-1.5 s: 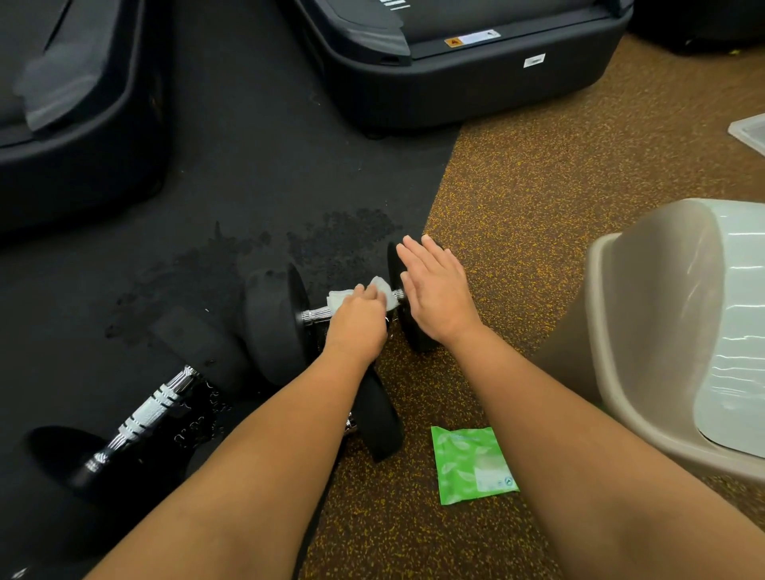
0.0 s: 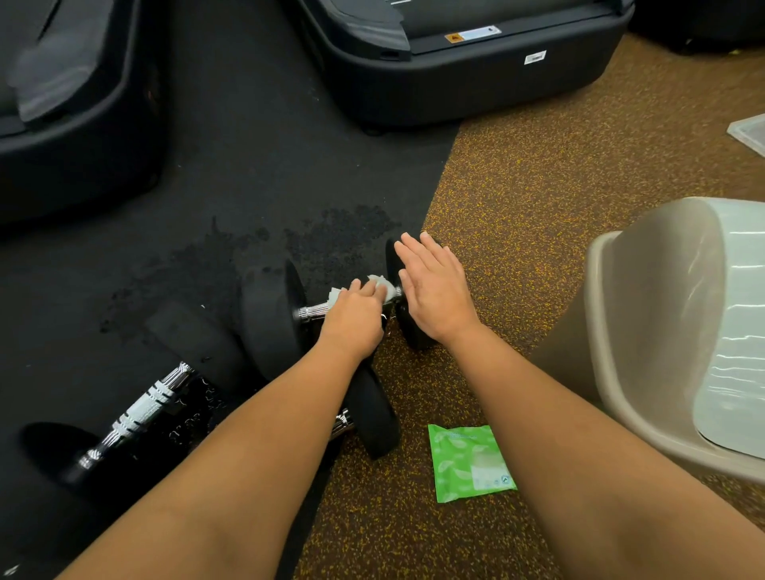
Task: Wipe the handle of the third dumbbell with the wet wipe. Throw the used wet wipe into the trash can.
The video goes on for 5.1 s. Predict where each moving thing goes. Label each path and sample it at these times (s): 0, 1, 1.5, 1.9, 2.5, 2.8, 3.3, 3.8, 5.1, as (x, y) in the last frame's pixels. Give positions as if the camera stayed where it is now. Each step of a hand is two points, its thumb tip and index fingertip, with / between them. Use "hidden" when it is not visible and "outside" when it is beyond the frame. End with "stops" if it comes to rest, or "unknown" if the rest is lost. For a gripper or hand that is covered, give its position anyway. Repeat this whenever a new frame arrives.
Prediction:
white wet wipe: (373, 289) (376, 292) (377, 292) (370, 288) (373, 298) (367, 301) (361, 296) (385, 246) outside
left hand: (373, 314)/(383, 285) (370, 312)/(387, 278) (381, 312)/(396, 283) (377, 305)/(371, 293) (362, 316)/(372, 299) (349, 311)/(355, 298) (335, 301)/(353, 290) (369, 232)/(378, 233) outside
right hand: (405, 271)/(400, 243) (406, 271)/(401, 244) (405, 270)/(401, 244) (405, 270)/(400, 241) (404, 268)/(399, 239) (403, 270)/(398, 238) (404, 272)/(397, 236) (415, 255)/(405, 224) outside

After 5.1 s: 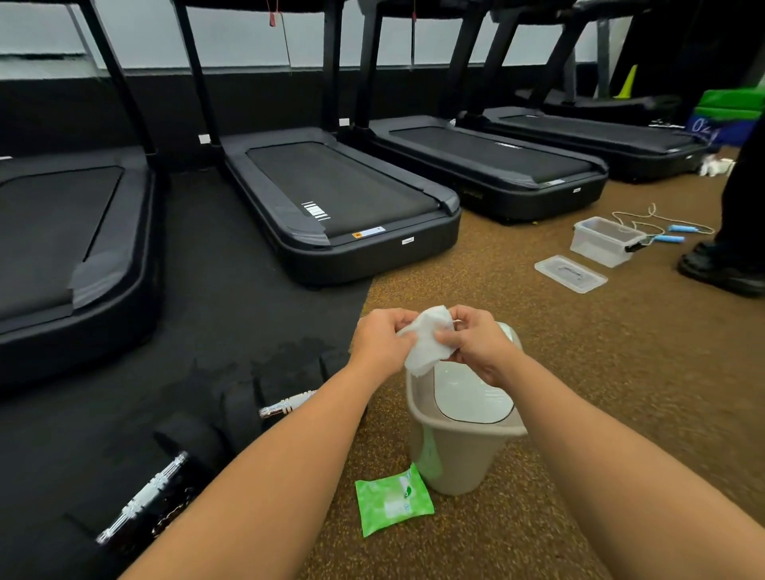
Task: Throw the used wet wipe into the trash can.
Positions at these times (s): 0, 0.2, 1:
white wet wipe: (427, 338) (445, 341) (464, 373)
pale trash can swing lid: (473, 380) (473, 380) (465, 362)
left hand: (411, 333)/(421, 315) (429, 336)/(439, 320) (418, 330)/(429, 327)
right hand: (435, 336)/(435, 326) (455, 338)/(455, 330) (475, 369)/(474, 365)

